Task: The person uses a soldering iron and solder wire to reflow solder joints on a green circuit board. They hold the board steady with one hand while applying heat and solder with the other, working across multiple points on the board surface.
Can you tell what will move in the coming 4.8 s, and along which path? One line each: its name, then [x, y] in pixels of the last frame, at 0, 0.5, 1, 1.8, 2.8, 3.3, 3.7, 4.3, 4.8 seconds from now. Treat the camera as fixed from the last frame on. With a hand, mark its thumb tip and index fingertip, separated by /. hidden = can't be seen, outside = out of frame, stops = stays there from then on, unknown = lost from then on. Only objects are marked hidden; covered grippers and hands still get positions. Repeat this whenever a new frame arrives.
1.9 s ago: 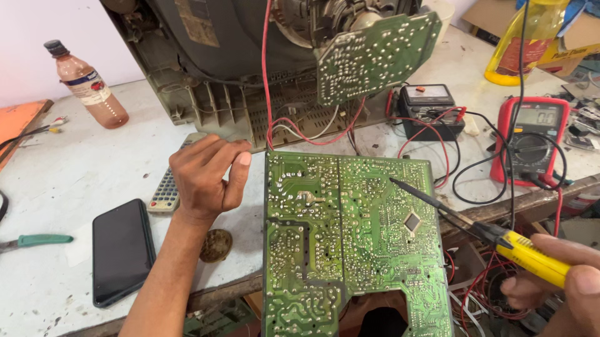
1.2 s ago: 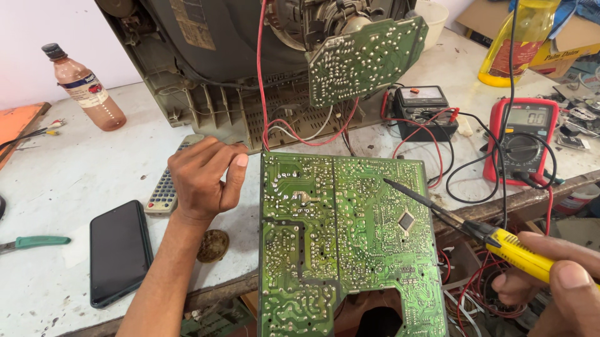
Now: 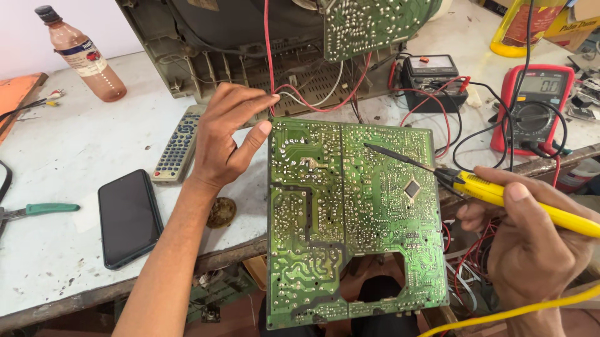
left hand: [272, 125]/[273, 100] [273, 128]/[275, 116] [271, 132]/[274, 117] stops
right hand: [520, 187]/[486, 178] [537, 198]/[492, 178] [487, 190]/[486, 173] [494, 188]/[482, 182] [498, 187]/[484, 182] [505, 183]/[486, 180] [506, 182]/[486, 182] [501, 181]/[482, 180] [496, 184]/[480, 182]

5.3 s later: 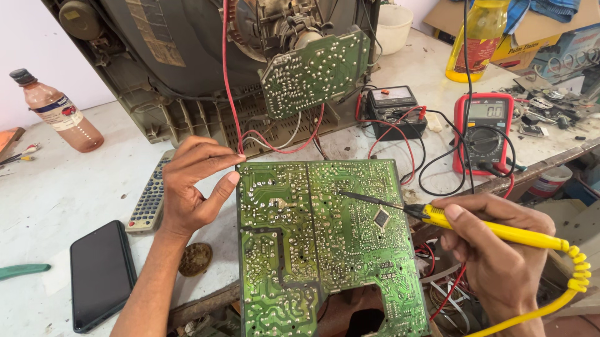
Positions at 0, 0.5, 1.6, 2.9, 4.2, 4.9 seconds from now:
yellow soldering iron: [442, 218] [437, 221] [432, 225] [440, 221] [434, 230] [447, 213]
right hand: [456, 208]/[442, 203] [446, 214]/[436, 207] [439, 216]/[430, 211] [447, 212]/[438, 205] [435, 230]/[431, 215] [456, 204]/[446, 200]

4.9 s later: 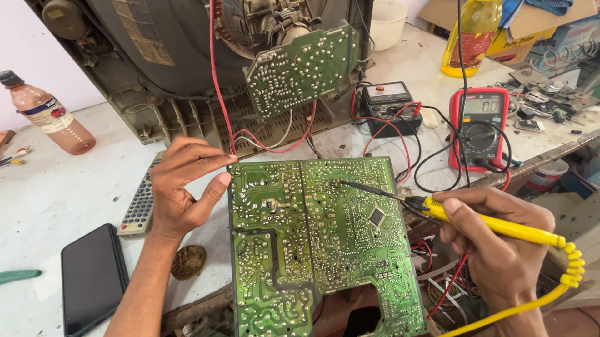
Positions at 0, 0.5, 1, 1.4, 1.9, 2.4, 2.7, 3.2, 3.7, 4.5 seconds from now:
yellow soldering iron: [443, 210] [444, 205] [445, 205] [446, 203] [444, 201] [443, 203] [443, 203] [442, 204] [434, 209] [425, 224]
right hand: [452, 200]/[443, 197] [459, 193]/[444, 192] [461, 191]/[445, 191] [463, 188]/[445, 189] [461, 188]/[444, 188] [458, 189]/[443, 189] [460, 189]/[444, 189] [460, 190]/[444, 190] [449, 196]/[435, 194] [438, 215]/[425, 208]

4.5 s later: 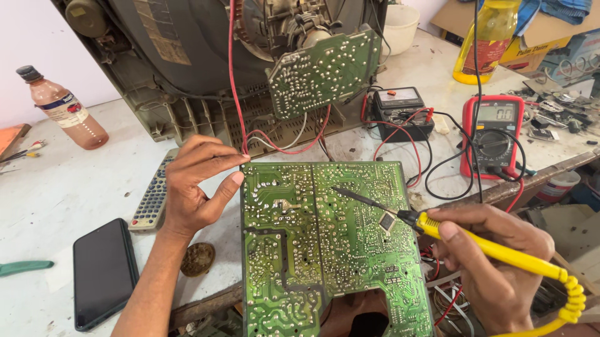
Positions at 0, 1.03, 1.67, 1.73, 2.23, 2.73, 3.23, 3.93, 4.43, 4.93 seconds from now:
yellow soldering iron: [437, 230] [405, 233] [394, 236] [394, 237] [391, 241] [388, 246] [392, 242] [233, 272] [224, 267] [426, 261]
right hand: [450, 222]/[437, 214] [409, 236]/[407, 219] [396, 241]/[398, 222] [396, 240]/[398, 221] [392, 245]/[393, 227] [389, 254]/[385, 232] [393, 249]/[392, 230] [219, 283]/[220, 263] [206, 274]/[211, 261] [436, 261]/[429, 248]

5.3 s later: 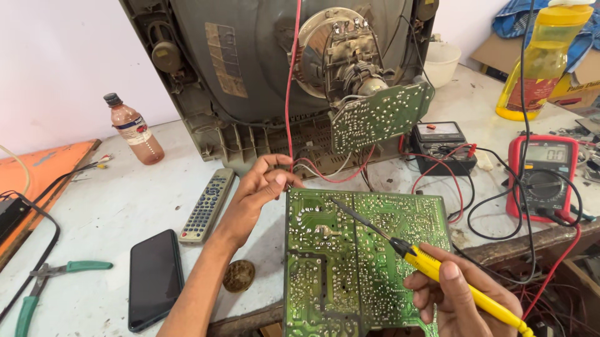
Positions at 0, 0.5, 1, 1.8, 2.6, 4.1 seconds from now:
yellow soldering iron: [424, 263] [418, 253] [415, 250] [414, 247] [411, 246] [413, 256]
left hand: [283, 177]/[294, 165] [290, 181]/[309, 178] stops
right hand: [453, 266]/[430, 250] [446, 253]/[421, 243] [444, 248]/[417, 240] [442, 245]/[416, 240] [433, 249]/[413, 234] [435, 261]/[418, 244]

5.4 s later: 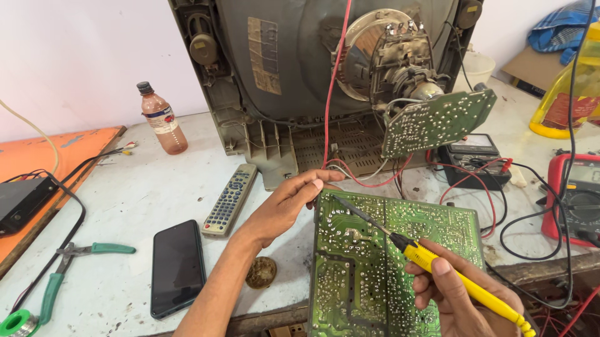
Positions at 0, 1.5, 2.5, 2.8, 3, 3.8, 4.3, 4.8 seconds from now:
yellow soldering iron: [423, 257] [419, 261] [489, 319] outside outside outside outside outside
left hand: [321, 182]/[341, 182] [320, 183]/[340, 183] [321, 186]/[335, 179] [322, 187]/[330, 187] [319, 190]/[325, 188] [302, 192]/[302, 189] stops
right hand: [445, 265]/[429, 246] [436, 269]/[429, 248] [506, 336]/[501, 309] [488, 336]/[481, 328] outside/[499, 327] outside outside outside

